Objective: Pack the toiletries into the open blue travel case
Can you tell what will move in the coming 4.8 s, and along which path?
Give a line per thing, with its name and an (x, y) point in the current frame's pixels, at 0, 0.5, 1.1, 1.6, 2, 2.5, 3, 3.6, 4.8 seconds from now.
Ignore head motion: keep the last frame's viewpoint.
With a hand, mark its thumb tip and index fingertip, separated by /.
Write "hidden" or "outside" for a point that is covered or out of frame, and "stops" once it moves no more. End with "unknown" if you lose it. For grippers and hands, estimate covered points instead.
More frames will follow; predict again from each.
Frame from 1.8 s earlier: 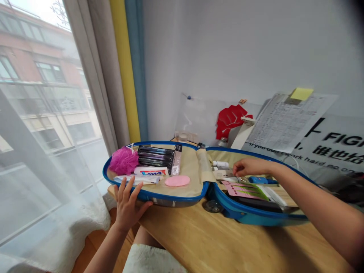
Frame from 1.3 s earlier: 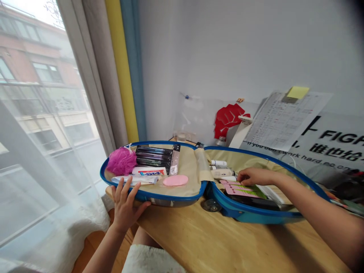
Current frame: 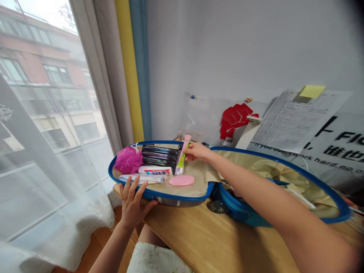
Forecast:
pink and green sachet: (183, 154) (178, 160) stops
pink and green sachet: (252, 191) (252, 191) (252, 191) (252, 191) (252, 191) (251, 190) (247, 162) (185, 153) (182, 160)
right hand: (180, 151)/(183, 153) (176, 160)/(180, 163) (176, 160)/(180, 162) (210, 147)/(211, 148) (250, 188)/(245, 186) (251, 190)/(247, 188) (244, 164)/(249, 164) (182, 150)/(184, 153) (179, 160)/(182, 163)

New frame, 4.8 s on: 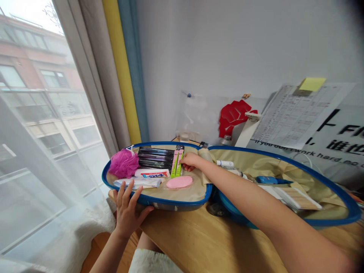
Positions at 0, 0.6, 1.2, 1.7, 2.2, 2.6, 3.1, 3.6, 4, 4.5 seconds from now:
pink and green sachet: (256, 197) (256, 197) (256, 197) (246, 194) (215, 167) (194, 148) (183, 159) (183, 164) stops
right hand: (177, 161)/(180, 164) (179, 154)/(181, 158) (252, 191)/(245, 187) (256, 195)/(249, 193) unknown

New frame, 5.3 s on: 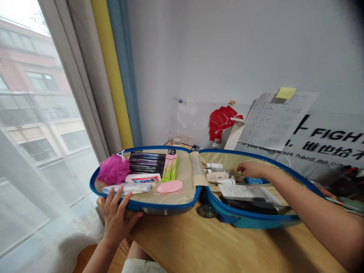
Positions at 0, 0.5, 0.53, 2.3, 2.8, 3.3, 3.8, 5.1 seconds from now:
small metal hair clip: hidden hidden hidden (173, 169) (171, 174) (173, 170) (164, 181) (165, 180)
right hand: (237, 174)/(237, 172) (229, 179)/(230, 176) (229, 179)/(230, 176) (176, 169)/(177, 170) (172, 175)/(174, 175) (174, 163)/(177, 169) (170, 177)/(170, 177) (170, 177)/(168, 177)

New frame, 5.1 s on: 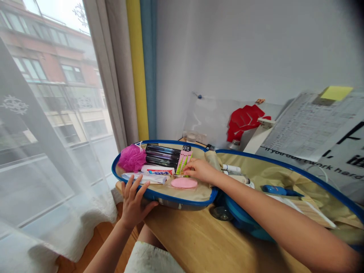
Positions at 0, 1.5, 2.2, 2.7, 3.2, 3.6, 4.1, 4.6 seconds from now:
beige cosmetic tube: hidden (236, 179) (236, 179) (236, 179) (236, 179) (236, 179) (235, 179) (189, 155)
blue bottle with dark tip: (279, 190) (279, 190) (279, 190) (274, 188) (271, 186) (272, 191) stops
right hand: (184, 173)/(182, 172) (232, 131)/(229, 132) (270, 177)/(270, 178) (268, 188)/(268, 188) (267, 186)/(268, 183) (257, 180)/(249, 176) (245, 182)/(244, 179) (198, 161)/(198, 159)

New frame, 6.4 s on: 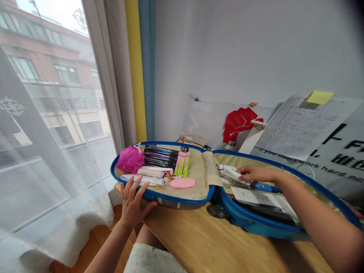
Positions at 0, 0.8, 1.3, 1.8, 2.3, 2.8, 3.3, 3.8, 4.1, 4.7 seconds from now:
small clear bottle with white cap: hidden hidden hidden (226, 166) (226, 164) (166, 157) (157, 160) stops

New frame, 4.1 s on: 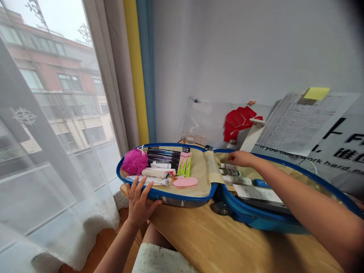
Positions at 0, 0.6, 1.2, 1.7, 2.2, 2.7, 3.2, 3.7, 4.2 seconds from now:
small white bottle: (229, 166) (228, 165) (186, 149) (161, 157) (161, 158) (161, 158) (161, 158) (161, 158) hidden
blue bottle with dark tip: (262, 183) (262, 183) (262, 183) (262, 183) (262, 183) (262, 183) (264, 181) (239, 149) (156, 164)
right hand: (230, 161)/(227, 160) (228, 168)/(229, 166) (190, 152)/(189, 150) (161, 158)/(163, 154) (185, 151)/(182, 151) (268, 175)/(268, 176) (265, 184)/(265, 183) (241, 155)/(241, 153) (159, 168)/(162, 163)

